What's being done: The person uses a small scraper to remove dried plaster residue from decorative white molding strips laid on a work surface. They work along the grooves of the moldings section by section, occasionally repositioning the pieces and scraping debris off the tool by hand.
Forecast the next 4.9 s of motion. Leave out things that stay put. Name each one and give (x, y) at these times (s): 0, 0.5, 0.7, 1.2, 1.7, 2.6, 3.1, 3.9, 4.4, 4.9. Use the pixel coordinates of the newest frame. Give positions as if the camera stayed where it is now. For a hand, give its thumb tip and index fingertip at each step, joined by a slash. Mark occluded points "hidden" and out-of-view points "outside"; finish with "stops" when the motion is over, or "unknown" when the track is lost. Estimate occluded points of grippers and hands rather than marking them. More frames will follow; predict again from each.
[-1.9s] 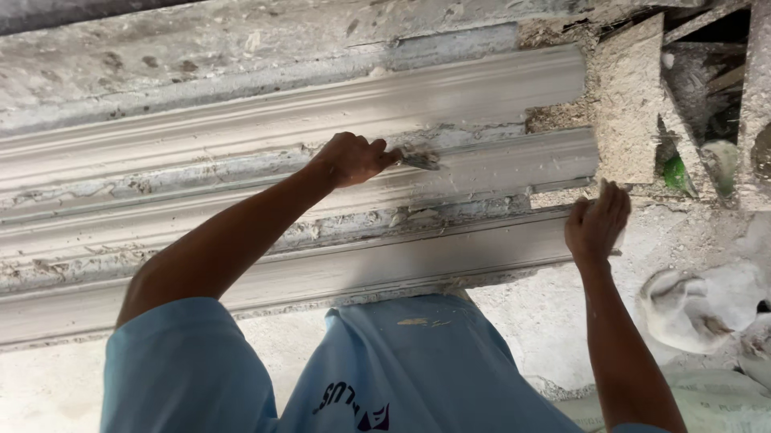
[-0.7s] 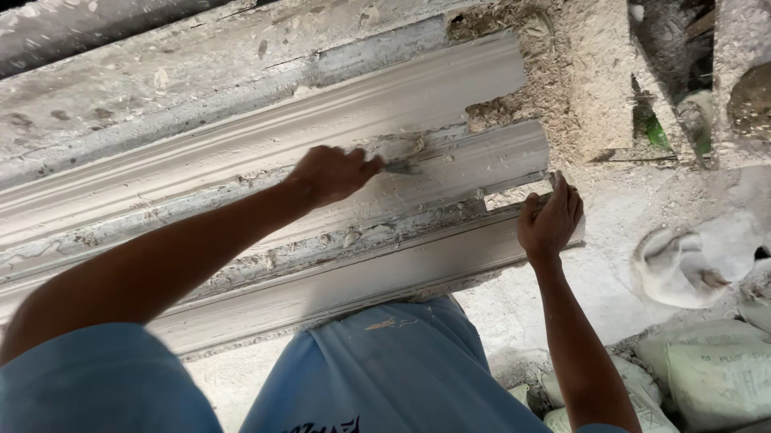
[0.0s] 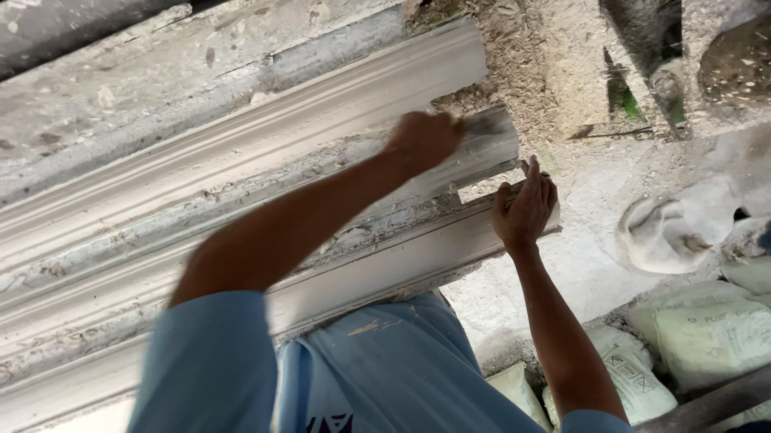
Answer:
small metal scraper with purple handle: (467, 124) (543, 105) (516, 112) (292, 262) (142, 377) outside outside outside outside outside
left hand: (442, 142)/(452, 122) (515, 115)/(519, 100) (500, 133)/(498, 121) (278, 286)/(283, 271) (157, 403)/(154, 388) outside outside outside outside outside
right hand: (505, 181)/(535, 155) (508, 181)/(534, 155) (509, 181)/(534, 153) (511, 163)/(537, 141) (251, 281)/(235, 268) outside outside outside outside outside

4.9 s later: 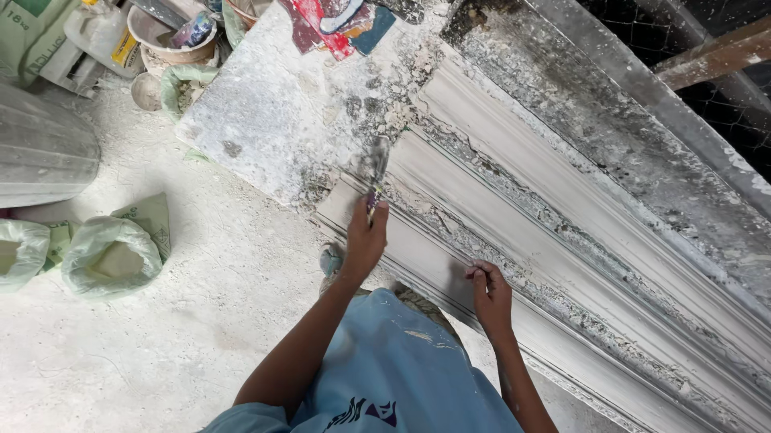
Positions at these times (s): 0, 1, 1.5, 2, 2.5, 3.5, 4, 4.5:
small metal scraper with purple handle: (376, 178) (449, 209) (445, 202) (437, 196) (440, 195) (412, 174) (406, 168) (415, 176)
left hand: (385, 204)/(381, 202) (500, 234)/(452, 217) (501, 229)/(450, 214) (491, 228)/(441, 215) (483, 220)/(433, 206) (461, 204)/(412, 191) (460, 198)/(423, 190) (462, 211)/(414, 192)
right hand: (477, 271)/(471, 263) (446, 209)/(458, 212) (443, 203)/(457, 209) (436, 200)/(450, 209) (433, 196)/(447, 202) (409, 179)/(425, 183) (405, 174)/(423, 179) (409, 179)/(424, 187)

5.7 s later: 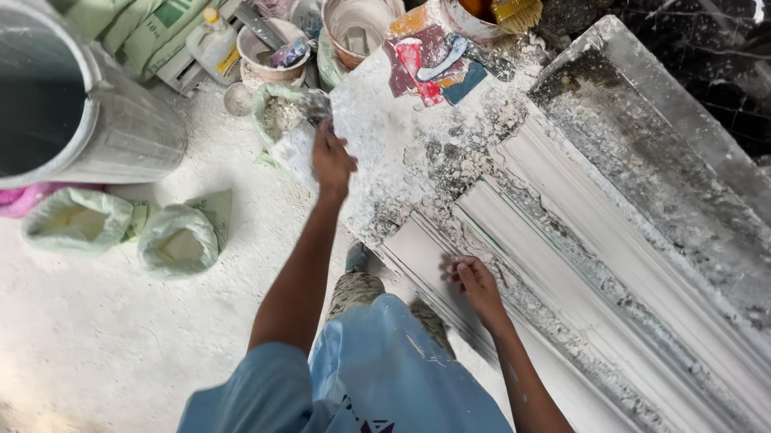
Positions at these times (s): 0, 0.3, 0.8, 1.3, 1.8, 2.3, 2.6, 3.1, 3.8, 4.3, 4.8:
small metal scraper with purple handle: (319, 115) (347, 145) (456, 237) (473, 236) (486, 250) (502, 265) (505, 273) (531, 300) (537, 299) (543, 302) (543, 306)
left hand: (326, 128)/(326, 114) (350, 147)/(361, 157) (428, 245)/(440, 226) (445, 241)/(459, 240) (457, 247)/(468, 246) (472, 263)/(485, 260) (473, 265)/(482, 264) (504, 296)/(516, 294) (510, 293)/(521, 295) (520, 301)/(529, 298) (527, 312)/(536, 307)
right hand: (463, 264)/(454, 261) (498, 300)/(492, 294) (563, 403)/(584, 410) (586, 392)/(595, 417) (583, 393)/(592, 415) (582, 392)/(588, 404) (581, 391)/(587, 404) (583, 392)/(592, 403) (579, 390)/(595, 402) (572, 384)/(592, 402) outside

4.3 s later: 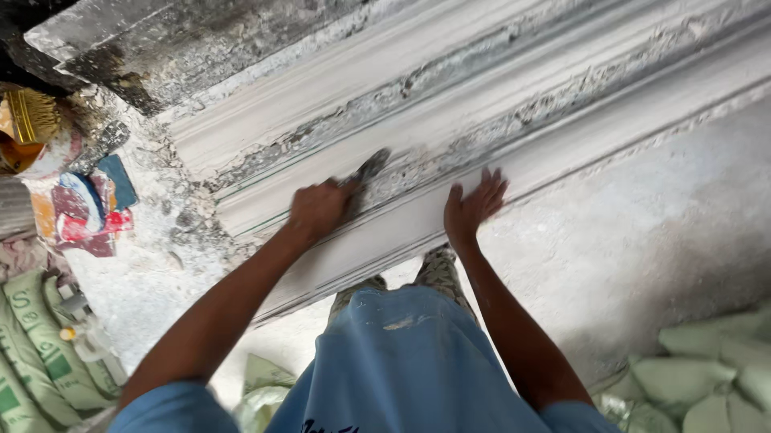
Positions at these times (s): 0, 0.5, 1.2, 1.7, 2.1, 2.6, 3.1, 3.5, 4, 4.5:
small metal scraper with purple handle: (364, 173) (370, 173) (421, 152) (427, 150) (454, 136) (480, 125) (502, 108) (525, 97) (519, 100) (525, 94)
left hand: (351, 200)/(357, 185) (366, 195)/(371, 179) (399, 183)/(409, 162) (421, 175)/(426, 160) (440, 167)/(449, 150) (468, 151)/(471, 139) (488, 131)/(488, 122) (511, 124)/(510, 109) (512, 123)/(512, 106) (531, 110)/(525, 101)
right hand: (457, 176)/(489, 159) (584, 100)/(613, 80) (595, 103)/(613, 89) (597, 109)/(610, 94) (599, 106)/(612, 90) (598, 106)/(613, 89) (597, 118)/(616, 97) (729, 42)/(752, 18) (730, 39)/(745, 22) (721, 47)/(735, 28)

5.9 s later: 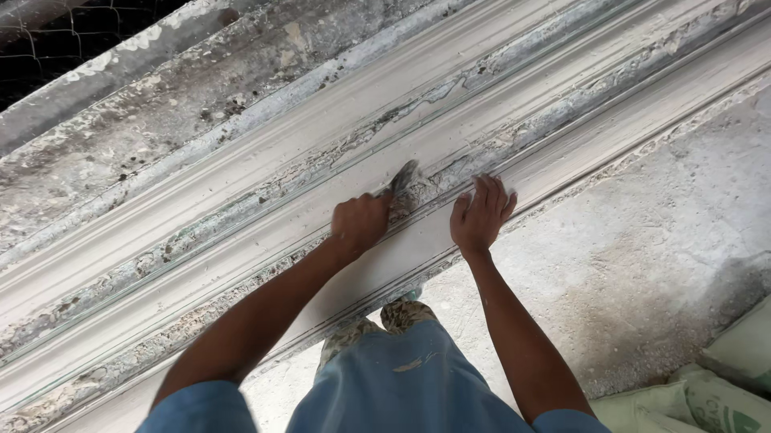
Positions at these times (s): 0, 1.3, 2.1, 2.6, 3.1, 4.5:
small metal scraper with purple handle: (395, 186) (441, 160) (527, 112) (557, 94) (590, 79) (656, 59)
left hand: (379, 212)/(381, 203) (431, 179)/(431, 170) (516, 131)/(515, 126) (549, 117)/(548, 107) (578, 104)/(576, 97) (643, 85)/(638, 79)
right hand: (465, 192)/(475, 174) (453, 202)/(467, 183) (641, 144)/(655, 123) (739, 87)/(751, 67) (758, 12)/outside outside

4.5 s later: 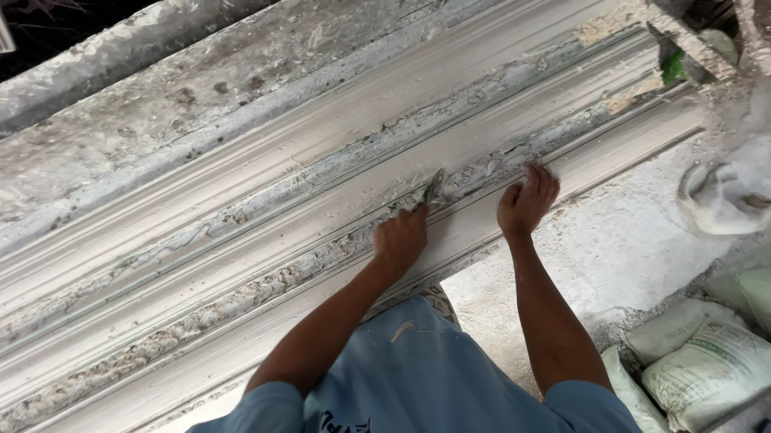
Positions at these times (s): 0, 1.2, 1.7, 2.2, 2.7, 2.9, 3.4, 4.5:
small metal scraper with purple handle: (428, 197) (454, 178) (459, 170) (461, 164) (469, 162) (482, 156) (497, 151) (550, 121)
left hand: (410, 225)/(414, 214) (454, 197)/(455, 188) (454, 194)/(455, 181) (455, 183)/(459, 172) (469, 180)/(468, 171) (473, 180)/(474, 170) (482, 172)/(487, 163) (537, 146)/(542, 134)
right hand: (519, 176)/(528, 153) (580, 162)/(592, 138) (644, 97)/(661, 72) (642, 101)/(653, 81) (641, 103)/(651, 82) (641, 105)/(650, 84) (640, 108)/(650, 86) (648, 104)/(656, 84)

